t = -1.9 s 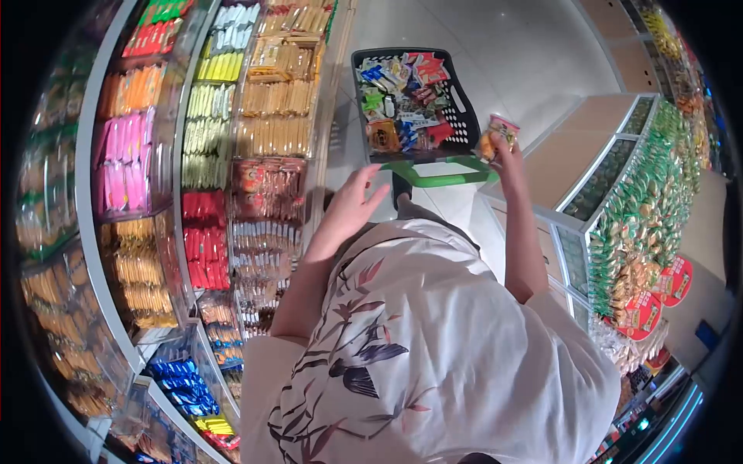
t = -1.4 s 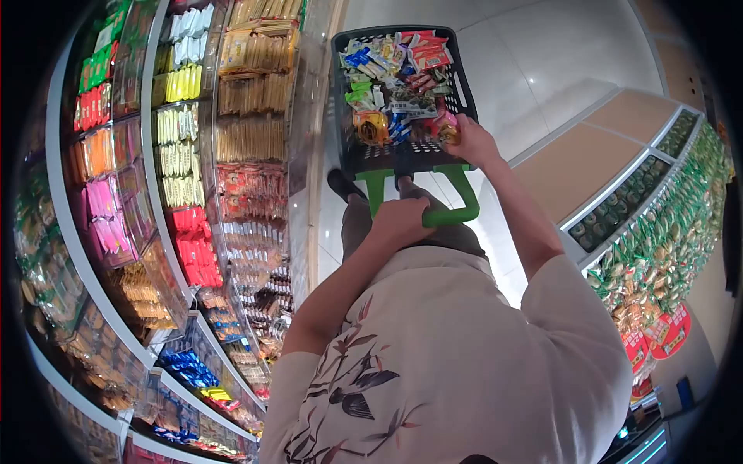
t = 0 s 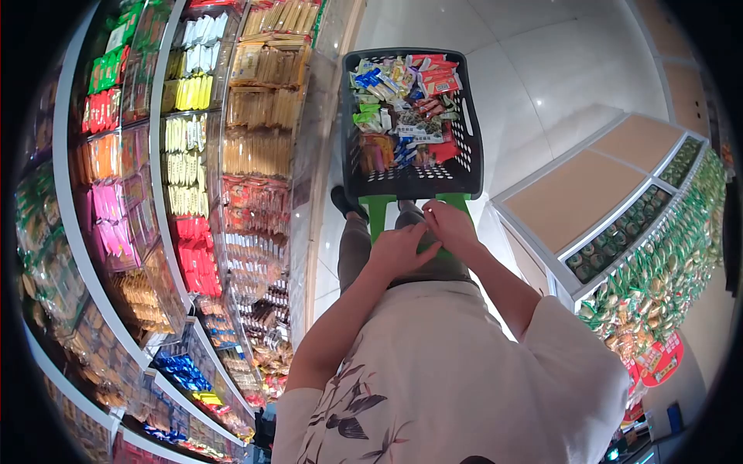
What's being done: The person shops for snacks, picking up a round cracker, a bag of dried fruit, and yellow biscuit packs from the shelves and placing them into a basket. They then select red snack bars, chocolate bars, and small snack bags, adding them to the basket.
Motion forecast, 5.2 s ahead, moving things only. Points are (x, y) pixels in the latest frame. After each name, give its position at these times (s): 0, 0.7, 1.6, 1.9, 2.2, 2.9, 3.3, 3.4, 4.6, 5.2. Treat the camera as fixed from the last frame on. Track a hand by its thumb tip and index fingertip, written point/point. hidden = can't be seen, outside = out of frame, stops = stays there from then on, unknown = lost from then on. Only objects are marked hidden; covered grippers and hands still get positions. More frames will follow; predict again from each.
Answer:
black shopping basket with green handle: (412, 125) (397, 143) (358, 206) (350, 222) (355, 219) (329, 279) (323, 305) (321, 310) (314, 315) (317, 320)
round crackers in clear wrappers: hidden hidden hidden hidden hidden hidden hidden hidden (243, 302) (250, 288)
left hand: (435, 246)/(423, 233) (301, 250)/(305, 245) (223, 316)/(208, 317) (225, 324)/(213, 322) (230, 331)/(221, 330) (290, 351)/(286, 347) (260, 336)/(255, 330) (258, 331)/(254, 326) (259, 310)/(244, 304) (260, 295)/(251, 291)
right hand: (427, 214)/(428, 214) (391, 232)/(405, 234) (334, 267)/(352, 258) (324, 279)/(337, 268) (340, 275)/(340, 259) (337, 342)/(348, 332) (337, 364)/(345, 356) (334, 368)/(342, 360) (335, 372)/(339, 367) (336, 373)/(339, 369)

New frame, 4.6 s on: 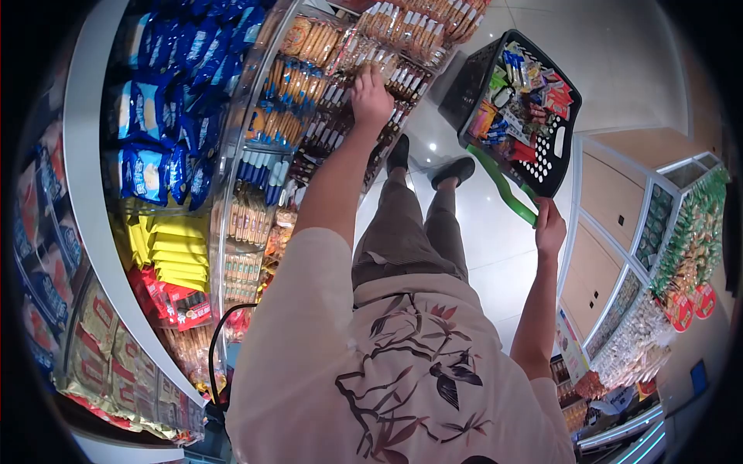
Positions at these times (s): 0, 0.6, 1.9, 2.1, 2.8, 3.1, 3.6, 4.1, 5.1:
black shopping basket with green handle: (514, 110) (525, 113) (540, 148) (540, 148) (540, 148) (540, 148) (540, 148) (540, 148) (575, 142)
round crackers in clear wrappers: (371, 65) (381, 61) (495, 195) (567, 226) (467, 215) (449, 211) (402, 208) (428, 197) (576, 196)
left hand: (388, 92)/(375, 67) (394, 77)/(376, 70) (450, 180)/(466, 158) (432, 198)/(449, 203) (441, 201)/(441, 177) (431, 199)/(446, 173) (364, 219)/(415, 194) (370, 191)/(441, 182) (556, 202)/(544, 196)
right hand: (546, 201)/(537, 203) (547, 202)/(541, 203) (551, 215)/(536, 189) (558, 231)/(545, 223) (480, 233)/(497, 216) (456, 254)/(467, 202) (424, 249)/(440, 197) (462, 206)/(455, 173) (583, 204)/(575, 201)

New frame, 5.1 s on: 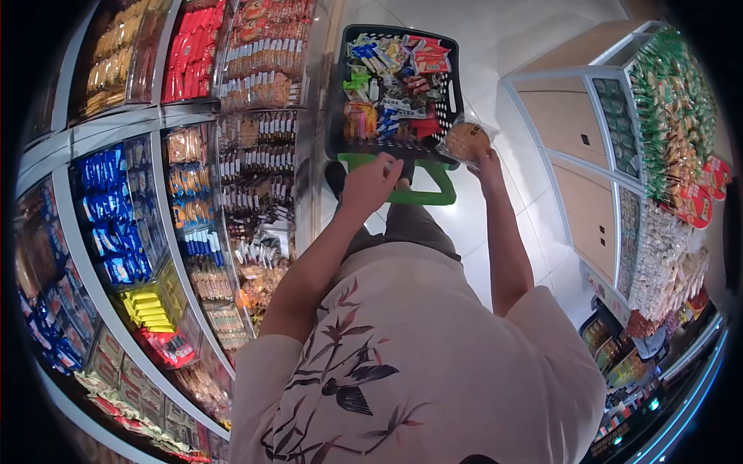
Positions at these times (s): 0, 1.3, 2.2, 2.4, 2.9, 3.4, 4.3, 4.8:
black shopping basket with green handle: (395, 95) (393, 106) (337, 161) (332, 178) (330, 226) (331, 268) (329, 288) (322, 284)
round crackers in clear wrappers: (467, 142) (415, 145) (415, 145) (415, 145) (415, 145) (415, 145) hidden hidden
left hand: (400, 165)/(391, 167) (376, 160)/(371, 156) (262, 291)/(264, 289) (273, 284)/(274, 282) (277, 298)/(275, 293) (299, 325)/(288, 318) (305, 336)/(297, 330) (263, 316)/(259, 311)
right hand: (476, 146)/(474, 147) (383, 196)/(382, 179) (385, 195)/(387, 182) (377, 215)/(380, 202) (357, 264)/(363, 252) (355, 303)/(360, 292) (358, 323)/(362, 317) (357, 324)/(360, 318)

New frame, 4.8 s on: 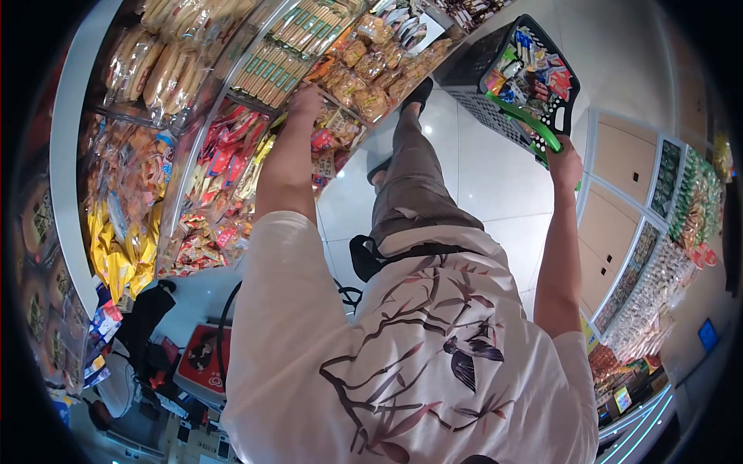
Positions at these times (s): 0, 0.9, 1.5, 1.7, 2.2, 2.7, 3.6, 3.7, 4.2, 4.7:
clear yellow-edged bag of dried fruit: (316, 102) (453, 128) (470, 160) (468, 163) (455, 156) (456, 157) (457, 155) (456, 157) (465, 157) (528, 161)
left hand: (316, 99)/(315, 89) (413, 125)/(432, 125) (457, 163)/(454, 156) (433, 153)/(429, 156) (337, 161)/(331, 162) (345, 155)/(338, 151) (340, 145)/(333, 135) (348, 162)/(345, 151) (368, 151)/(364, 141) (455, 104)/(489, 121)
right hand: (548, 144)/(555, 138) (475, 126)/(458, 120) (478, 162)/(474, 159) (476, 162)/(473, 160) (464, 154)/(462, 154) (463, 155)/(464, 154) (463, 156)/(464, 156) (463, 156)/(464, 156) (469, 158)/(464, 155) (482, 179)/(497, 155)

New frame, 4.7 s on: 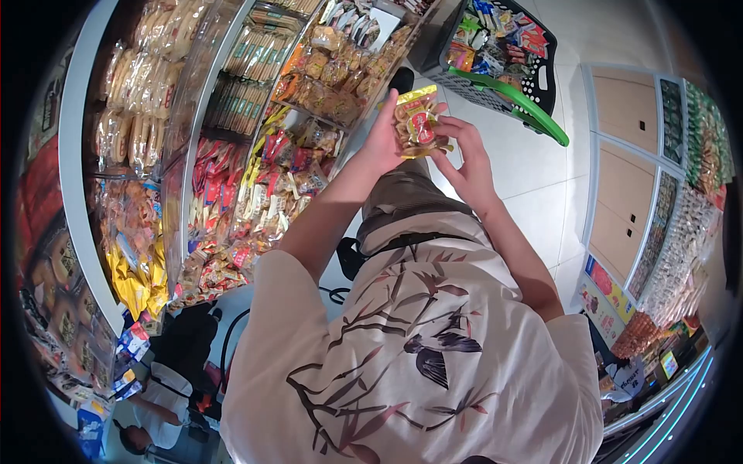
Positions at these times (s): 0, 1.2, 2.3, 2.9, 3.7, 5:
black shopping basket with green handle: (493, 56) (513, 47) (527, 48) (539, 44) (570, 22) outside
clear yellow-edged bag of dried fruit: (419, 122) (607, 43) (580, 49) hidden hidden hidden
left hand: (388, 89)/(434, 95) (540, 95)/(529, 91) (539, 94)/(539, 90) (553, 80)/(547, 78) (569, 29)/(557, 29) outside
right hand: (432, 156)/(441, 127) (554, 82)/(547, 86) (502, 84)/(503, 73) (565, 105)/(559, 101) (585, 53)/(580, 58) (610, 4)/outside

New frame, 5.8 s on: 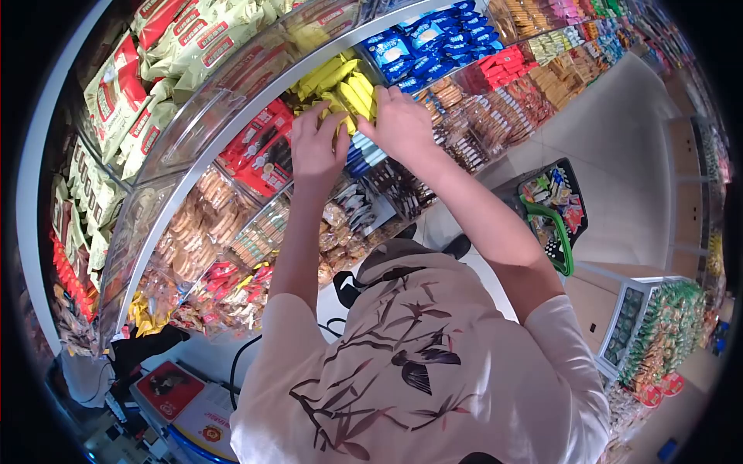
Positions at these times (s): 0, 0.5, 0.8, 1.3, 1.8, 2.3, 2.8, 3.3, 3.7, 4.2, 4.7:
yellow biscuit packs: (359, 95) (367, 91) (397, 144) (427, 163) (435, 170) (434, 175) (441, 168) (447, 169) (439, 167) (438, 165) (434, 172)
left hand: (344, 129)/(344, 113) (348, 134)/(344, 117) (374, 147)/(370, 126) (418, 169)/(412, 147) (422, 173)/(422, 154) (412, 170)/(418, 155) (405, 163)/(413, 154) (400, 156)/(412, 152) (417, 163)/(416, 148) stops
right hand: (359, 121)/(383, 98) (375, 115)/(404, 99) (412, 155)/(402, 147) (454, 172)/(446, 159) (465, 176)/(458, 168) (445, 186)/(446, 172) (480, 177)/(466, 169) (490, 170)/(476, 160) (472, 169)/(460, 159) (473, 166)/(460, 158) (463, 171)/(450, 165)

